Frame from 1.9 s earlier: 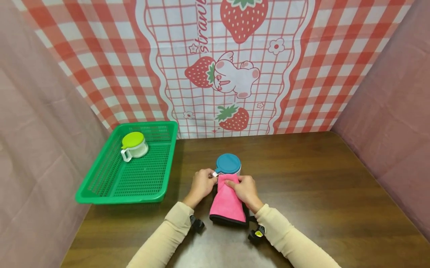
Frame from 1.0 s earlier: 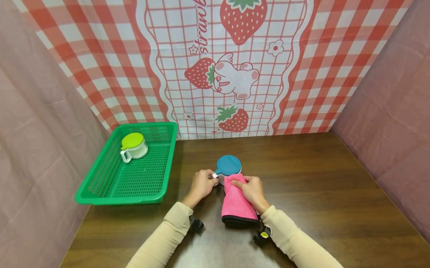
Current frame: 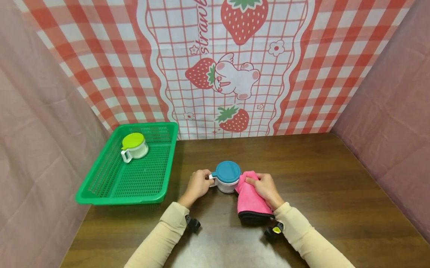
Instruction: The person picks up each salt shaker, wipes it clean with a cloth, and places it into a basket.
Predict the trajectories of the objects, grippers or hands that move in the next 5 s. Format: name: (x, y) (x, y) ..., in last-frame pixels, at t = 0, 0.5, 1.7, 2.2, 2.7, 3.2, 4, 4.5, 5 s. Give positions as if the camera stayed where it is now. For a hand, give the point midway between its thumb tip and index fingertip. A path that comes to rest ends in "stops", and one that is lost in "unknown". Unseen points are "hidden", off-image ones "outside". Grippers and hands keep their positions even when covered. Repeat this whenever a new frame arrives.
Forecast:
pink cloth with black trim: (252, 199) (254, 192) (258, 191) (256, 202) (257, 200) (257, 194) (251, 177) (251, 176) (256, 182)
right hand: (250, 177) (251, 172) (251, 172) (250, 183) (250, 181) (250, 175) (238, 164) (239, 165) (243, 168)

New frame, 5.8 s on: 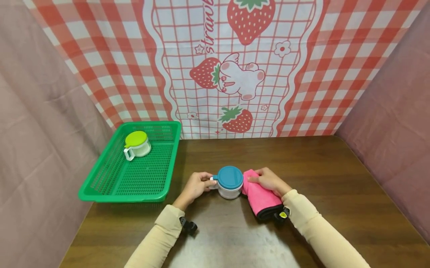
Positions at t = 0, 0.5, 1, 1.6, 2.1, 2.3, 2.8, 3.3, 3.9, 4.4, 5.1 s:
pink cloth with black trim: (261, 197) (262, 202) (262, 205) (260, 199) (257, 190) (256, 188) (256, 185) (263, 191) (256, 184) (244, 175) (237, 173)
right hand: (251, 178) (250, 183) (251, 183) (251, 177) (247, 171) (244, 171) (243, 170) (249, 177) (242, 171) (227, 167) (223, 174)

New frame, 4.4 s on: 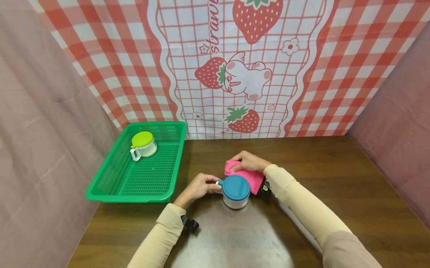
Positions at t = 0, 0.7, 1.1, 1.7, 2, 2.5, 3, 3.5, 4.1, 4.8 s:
pink cloth with black trim: (250, 176) (243, 174) (250, 174) (260, 183) (257, 182) (256, 180) (261, 185) (266, 191) (271, 202) (271, 215)
right hand: (233, 168) (229, 176) (240, 176) (244, 174) (240, 171) (238, 170) (246, 171) (253, 173) (258, 183) (259, 194)

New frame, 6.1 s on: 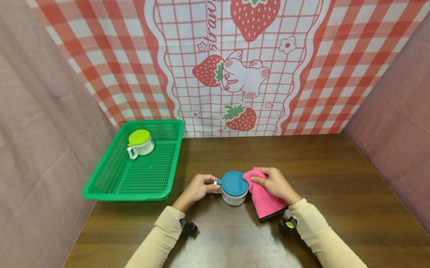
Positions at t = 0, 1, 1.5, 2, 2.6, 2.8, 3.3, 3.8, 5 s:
pink cloth with black trim: (265, 196) (258, 179) (255, 178) (261, 185) (266, 196) (268, 201) (268, 206) (267, 208) (274, 194)
right hand: (255, 173) (241, 167) (237, 167) (246, 170) (253, 177) (255, 180) (257, 184) (258, 186) (266, 172)

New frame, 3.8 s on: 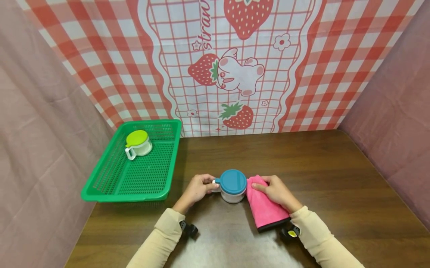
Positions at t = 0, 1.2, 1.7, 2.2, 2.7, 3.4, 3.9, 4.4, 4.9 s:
pink cloth with black trim: (265, 205) (271, 191) (271, 186) (274, 171) (270, 167) (268, 172) (265, 172) (255, 169) (251, 165)
right hand: (256, 184) (264, 169) (264, 168) (257, 164) (247, 167) (244, 175) (241, 176) (230, 177) (226, 170)

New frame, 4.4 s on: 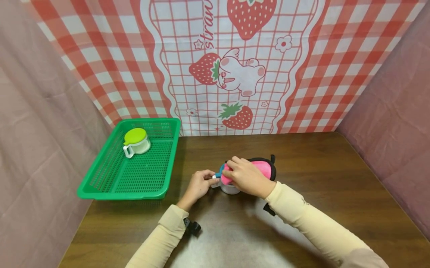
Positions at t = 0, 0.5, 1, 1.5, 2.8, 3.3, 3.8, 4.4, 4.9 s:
pink cloth with black trim: (255, 170) (250, 166) (250, 161) (253, 163) (259, 175) (262, 181) (264, 185) stops
right hand: (229, 177) (225, 170) (227, 162) (230, 160) (241, 161) (245, 166) (246, 169) (245, 173) (242, 175)

